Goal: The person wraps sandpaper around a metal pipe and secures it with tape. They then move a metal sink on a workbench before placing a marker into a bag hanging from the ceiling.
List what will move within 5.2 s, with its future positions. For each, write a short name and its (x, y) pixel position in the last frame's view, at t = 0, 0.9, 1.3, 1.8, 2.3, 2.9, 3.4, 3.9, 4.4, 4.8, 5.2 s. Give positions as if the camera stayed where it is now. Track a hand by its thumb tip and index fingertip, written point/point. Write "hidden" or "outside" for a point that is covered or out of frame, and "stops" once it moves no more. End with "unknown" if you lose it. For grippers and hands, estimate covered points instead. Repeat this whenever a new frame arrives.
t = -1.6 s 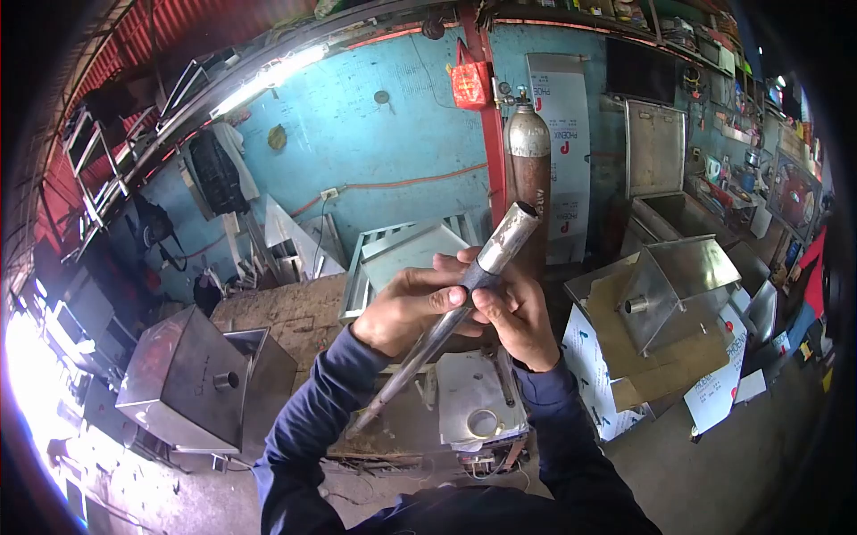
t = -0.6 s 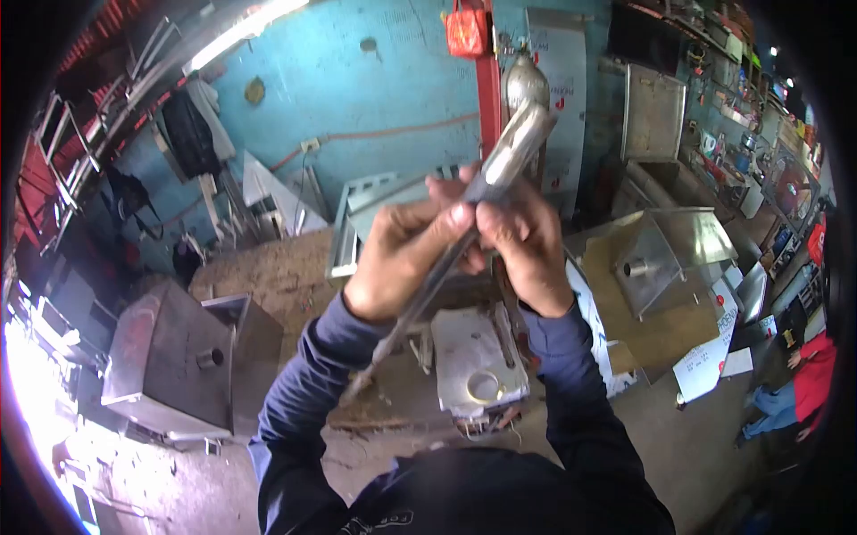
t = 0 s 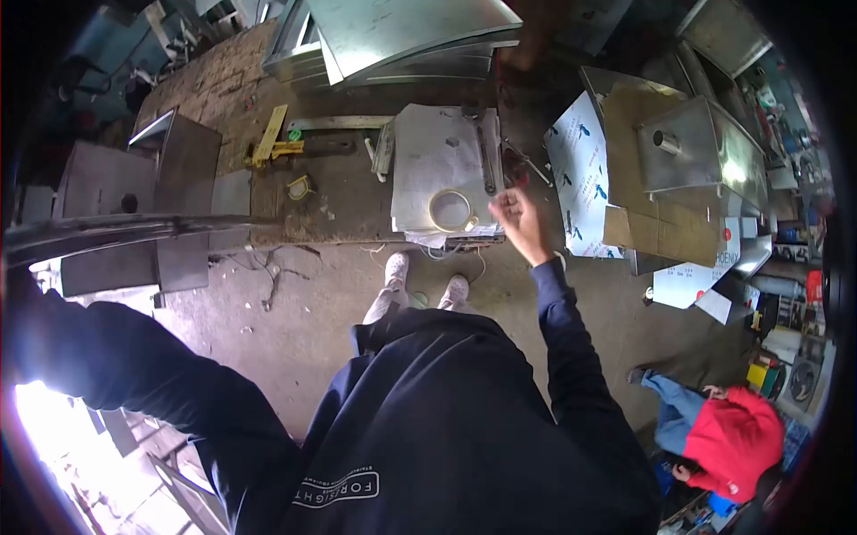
metal pipe wrapped with sandpaper: (120, 230) (98, 227) (28, 324) (306, 272) (539, 366) (521, 355) (518, 350) (514, 354) stops
roll of masking tape: (451, 210) (466, 214) (412, 158) (513, 175) (635, 265) (586, 292) (571, 292) (565, 283) (550, 285) (548, 287) (547, 295)
right hand: (491, 202)/(500, 191) (459, 197)/(468, 188) (440, 143)/(453, 136) (551, 136)/(563, 122) (639, 270)/(647, 265) (601, 316)/(607, 307) (600, 318)/(597, 308) (599, 326)/(592, 318) (593, 330)/(582, 318) (583, 325)/(583, 314) (581, 329)/(578, 306)

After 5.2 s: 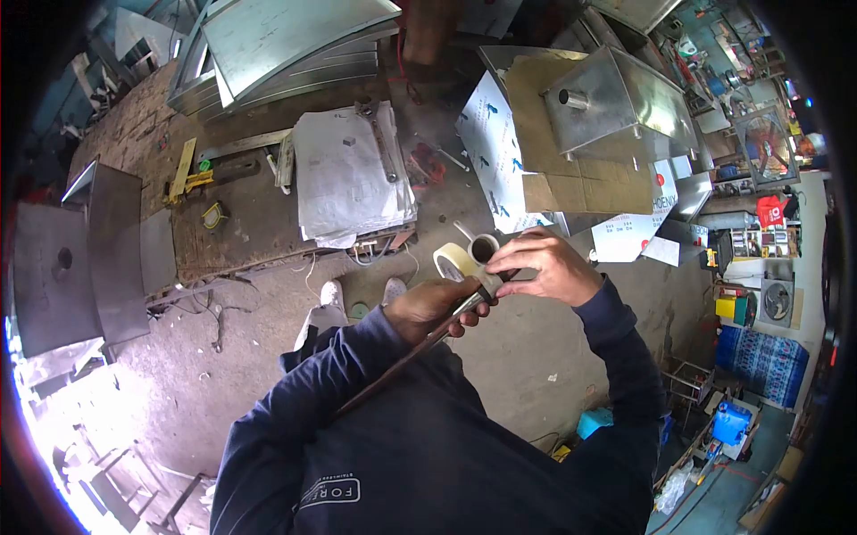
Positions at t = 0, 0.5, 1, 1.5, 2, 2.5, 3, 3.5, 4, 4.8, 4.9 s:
metal pipe wrapped with sandpaper: (431, 338) (441, 334) (444, 332) (442, 333) (448, 327) (450, 317) (450, 313) (445, 326) (407, 350) (242, 443) (225, 459)
roll of masking tape: (454, 263) (467, 260) (475, 249) (457, 250) (488, 250) (460, 202) (454, 199) (510, 308) (458, 231) (206, 413) (198, 433)
left hand: (476, 277)/(489, 293) (486, 272)/(498, 287) (490, 271)/(505, 289) (488, 270)/(510, 287) (482, 244)/(491, 299) (492, 220)/(481, 232) (481, 213)/(473, 216) (492, 304)/(506, 290) (476, 264)/(488, 260) (255, 438)/(224, 402) (234, 451)/(205, 422)
right hand: (501, 292)/(491, 268) (510, 287)/(507, 249) (516, 289)/(510, 263) (517, 288)/(511, 266) (523, 282)/(517, 242) (521, 272)/(517, 239) (523, 264)/(517, 230) (523, 282)/(507, 251) (513, 285)/(492, 253) (243, 437)/(213, 415) (221, 458)/(193, 438)

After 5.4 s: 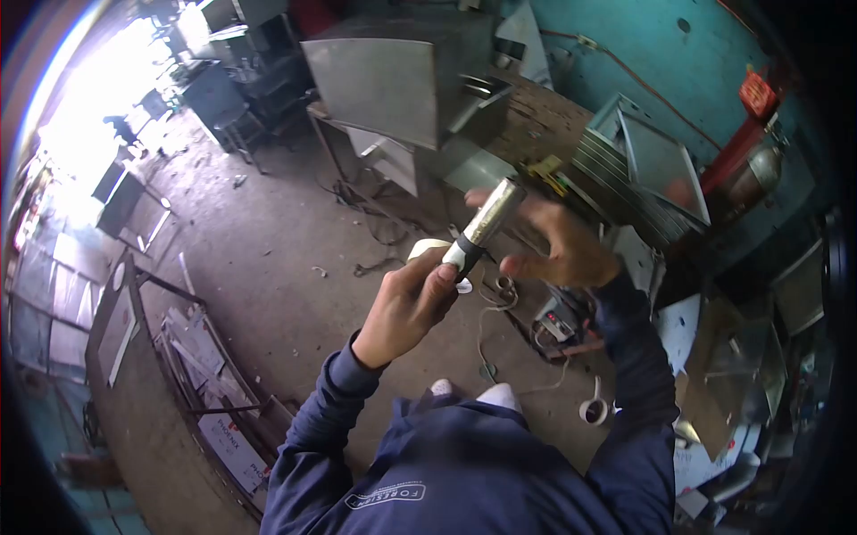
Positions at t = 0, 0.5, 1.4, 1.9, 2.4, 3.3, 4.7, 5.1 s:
metal pipe wrapped with sandpaper: (449, 267) (400, 304) (481, 369) (594, 327) (632, 278) (504, 233) (462, 259) (315, 335)
roll of masking tape: (428, 250) (491, 305) (577, 344) (640, 336) (704, 306) (633, 226) hidden (376, 275)
left hand: (454, 263)/(462, 260) (403, 288)/(428, 283) (542, 318)/(545, 287) (604, 317)/(600, 279) (662, 259)/(657, 220) (568, 178)/(562, 119) (470, 251)/(466, 234) (317, 326)/(303, 319)
right hand: (500, 265)/(485, 191) (458, 316)/(422, 286) (566, 306)/(549, 301) (618, 306)/(609, 293) (681, 271)/(665, 247) (599, 169)/(603, 175) (444, 399)/(433, 390) (521, 379)/(522, 377)

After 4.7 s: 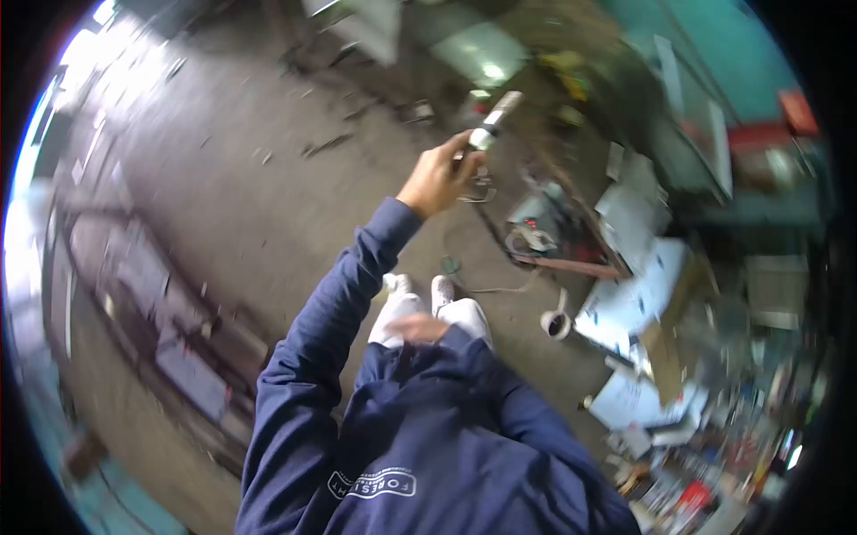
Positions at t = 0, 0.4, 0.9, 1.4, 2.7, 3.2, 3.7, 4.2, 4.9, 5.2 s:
metal pipe wrapped with sandpaper: (462, 163) (249, 267) (173, 264) (184, 238) (154, 127) (293, 121) (700, 191) (713, 234) (712, 142) (663, 190)
roll of masking tape: hidden (327, 155) (327, 155) (327, 155) (526, 264) (616, 219) (622, 211) stops
left hand: (476, 155)/(471, 129) (252, 256)/(232, 251) (183, 264)/(171, 270) (178, 269)/(176, 270) (168, 101)/(175, 67) (330, 112)/(332, 45) (692, 175)/(679, 170) (692, 232)/(713, 201) (767, 90)/(767, 78) (611, 150)/(605, 125)
right hand: (416, 331)/(402, 317) (499, 299)/(498, 295) (442, 222)/(443, 220) (306, 162)/(304, 147) (532, 259)/(541, 255) (626, 220)/(632, 223) (720, 173)/(688, 118) (725, 195)/(730, 178) (606, 286)/(611, 272) (634, 272)/(636, 280)

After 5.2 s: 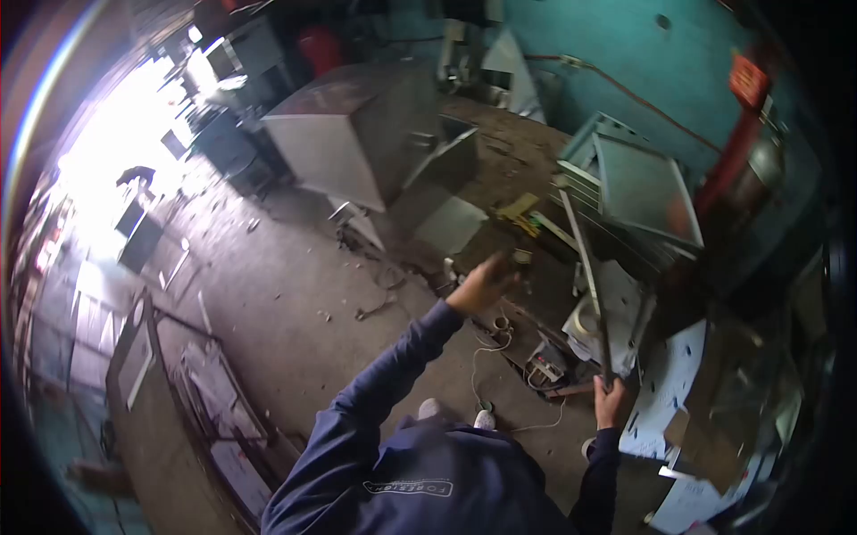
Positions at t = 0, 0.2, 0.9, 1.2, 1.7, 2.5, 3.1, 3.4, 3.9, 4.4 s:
metal pipe wrapped with sandpaper: (592, 288) (598, 266) (583, 270) (583, 270) hidden hidden hidden hidden hidden hidden
orange-handled hammer: hidden hidden hidden (349, 150) (349, 150) (349, 150) (391, 104) (402, 102) stops
metal try square: hidden hidden hidden hidden (412, 123) (412, 123) (412, 123) (412, 123) (418, 117) (422, 102)
small green disc: hidden hidden hidden hidden (398, 137) (398, 137) (398, 137) (398, 137) (398, 137) (400, 113)
left hand: (510, 278)/(505, 260) (426, 336)/(421, 329) (323, 391)/(325, 392) (284, 346)/(286, 347) (254, 225)/(254, 223) (324, 152)/(330, 139) stops
right hand: (595, 372)/(604, 380) (612, 350)/(623, 349) (528, 312)/(525, 305) (375, 315)/(372, 310) (308, 207)/(315, 193) (333, 158)/(348, 155) (374, 113)/(387, 108) (388, 111)/(401, 106) (413, 123)/(424, 121) (397, 114)/(407, 105)

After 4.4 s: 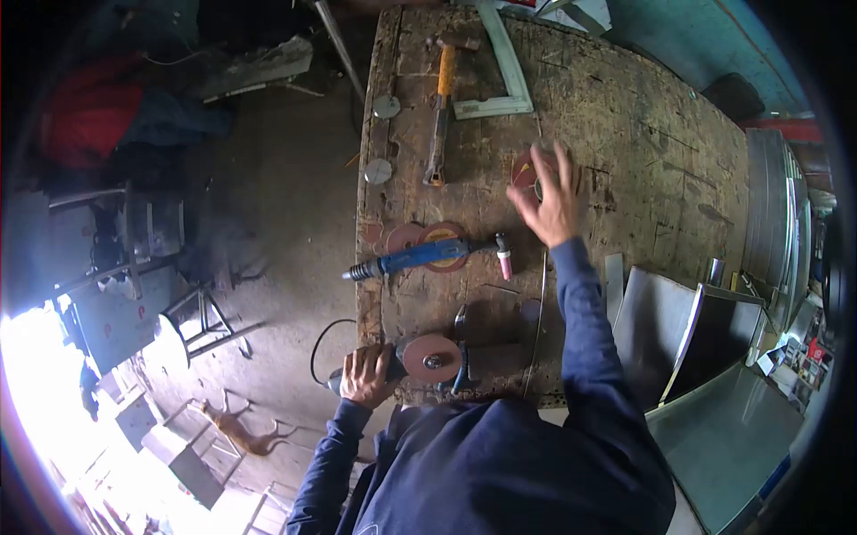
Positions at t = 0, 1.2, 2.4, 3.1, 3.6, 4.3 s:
blue welding torch: (426, 254) (377, 50) (390, 49) (475, 33) (435, 41) (435, 41)
red-brown sanding disc: (530, 174) (576, 90) stops
small green disc: (542, 189) (593, 74) stops
red-brown sanding disc: (406, 242) (408, 223) (557, 132) (557, 132) hidden hidden
cutting disc with yellow label: (446, 246) (442, 233) (591, 150) stops
small rectangular metal plate: (498, 361) (498, 361) (498, 361) (493, 356) (577, 140) (583, 117)
small round metal disc: (532, 309) (532, 309) (532, 309) (532, 309) (610, 121) (620, 113)
blue-handled snips: (462, 350) (462, 350) (462, 350) (462, 350) (462, 350) (469, 321)
left hand: (400, 374)/(388, 341) (392, 106)/(365, 96) (385, 78)/(364, 62) (455, 51)/(451, 22) (388, 168)/(376, 130) (410, 375)/(390, 340)
right hand: (515, 177)/(534, 139) (411, 277)/(397, 245) (510, 270)/(531, 231) (467, 372)/(488, 333) (541, 163)/(560, 135) (479, 339)/(494, 302)

